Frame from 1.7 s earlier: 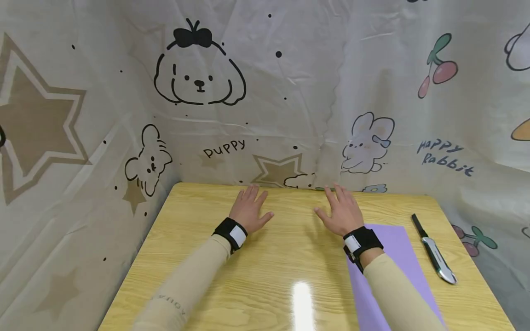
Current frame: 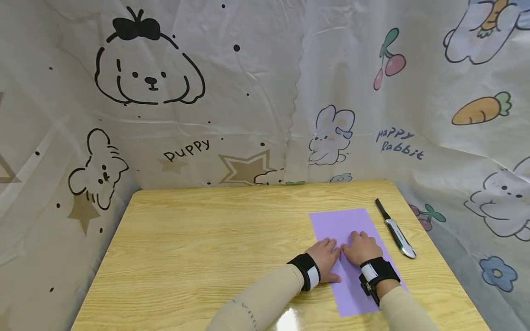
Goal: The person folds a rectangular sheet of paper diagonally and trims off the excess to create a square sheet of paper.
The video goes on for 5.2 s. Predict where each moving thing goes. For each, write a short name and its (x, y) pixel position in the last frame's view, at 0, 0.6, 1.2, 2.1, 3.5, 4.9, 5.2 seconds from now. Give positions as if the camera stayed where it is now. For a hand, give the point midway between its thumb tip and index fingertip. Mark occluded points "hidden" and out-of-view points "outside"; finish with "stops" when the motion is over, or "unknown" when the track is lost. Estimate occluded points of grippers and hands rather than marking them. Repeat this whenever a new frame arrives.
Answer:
purple sheet of paper: (352, 255) (337, 252) (297, 245) (269, 241) (251, 241) (250, 237) (249, 236)
left hand: (332, 260) (314, 258) (277, 252) (249, 248) (249, 257) (236, 246) (235, 241)
right hand: (340, 238) (324, 234) (289, 232) (268, 243) (257, 259) (259, 252) (257, 245)

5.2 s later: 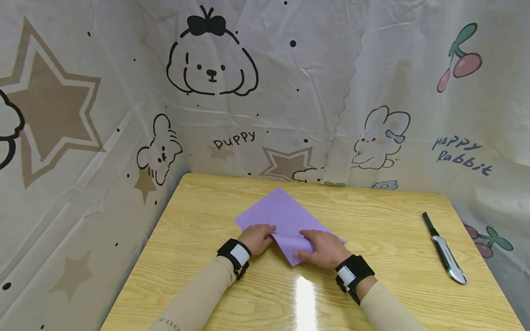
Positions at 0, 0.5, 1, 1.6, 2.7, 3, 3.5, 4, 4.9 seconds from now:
purple sheet of paper: (288, 227) (283, 219) stops
left hand: (269, 232) (273, 230) (272, 224) (275, 219) (283, 235) stops
right hand: (290, 239) (301, 217) (287, 236) (288, 234) (292, 238) stops

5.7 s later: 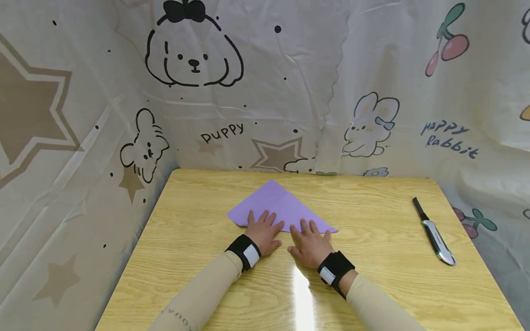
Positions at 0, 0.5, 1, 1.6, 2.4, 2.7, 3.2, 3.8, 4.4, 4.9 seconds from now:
purple sheet of paper: (277, 209) (276, 208) (275, 208) (275, 208) (275, 208) (274, 206) (269, 203) stops
left hand: (278, 230) (283, 231) (271, 225) (269, 225) (280, 232) (283, 231) (277, 227) stops
right hand: (283, 233) (283, 232) (284, 232) (284, 234) (283, 232) (283, 230) (277, 229) (278, 229) (299, 226) (316, 224)

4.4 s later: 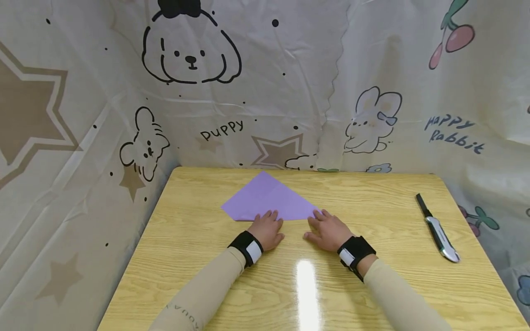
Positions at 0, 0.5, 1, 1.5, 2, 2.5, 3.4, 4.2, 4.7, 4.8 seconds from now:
left hand: (277, 225) (278, 225) (278, 225) (275, 225) (271, 223) (260, 226) (258, 226) (252, 225) (248, 224) (247, 223)
right hand: (299, 223) (317, 222) (286, 224) (279, 227) stops

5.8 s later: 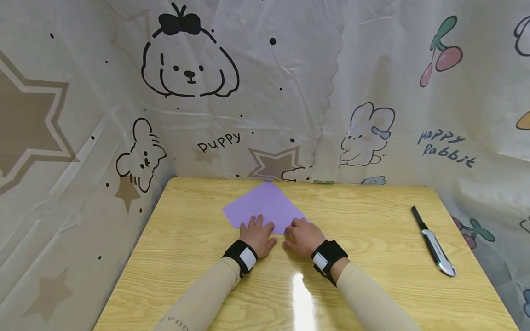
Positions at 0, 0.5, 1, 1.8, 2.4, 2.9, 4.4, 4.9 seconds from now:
purple sheet of paper: (267, 212) (272, 218) (284, 233) (285, 236) (285, 236) (286, 235) (288, 214) (289, 218)
left hand: (269, 231) (272, 228) (274, 237) (256, 217) (256, 216) (257, 217) (252, 201) (254, 206)
right hand: (279, 235) (279, 233) (280, 230) (283, 221) (288, 215) (286, 215) (296, 208) (295, 206)

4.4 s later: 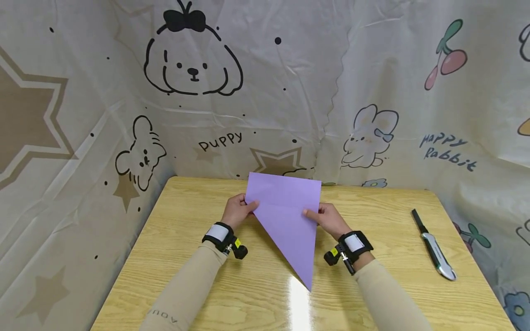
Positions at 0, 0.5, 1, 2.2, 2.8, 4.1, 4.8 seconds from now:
purple sheet of paper: (289, 215) (291, 219) (290, 222) (293, 220) (292, 220) (292, 227) (294, 218)

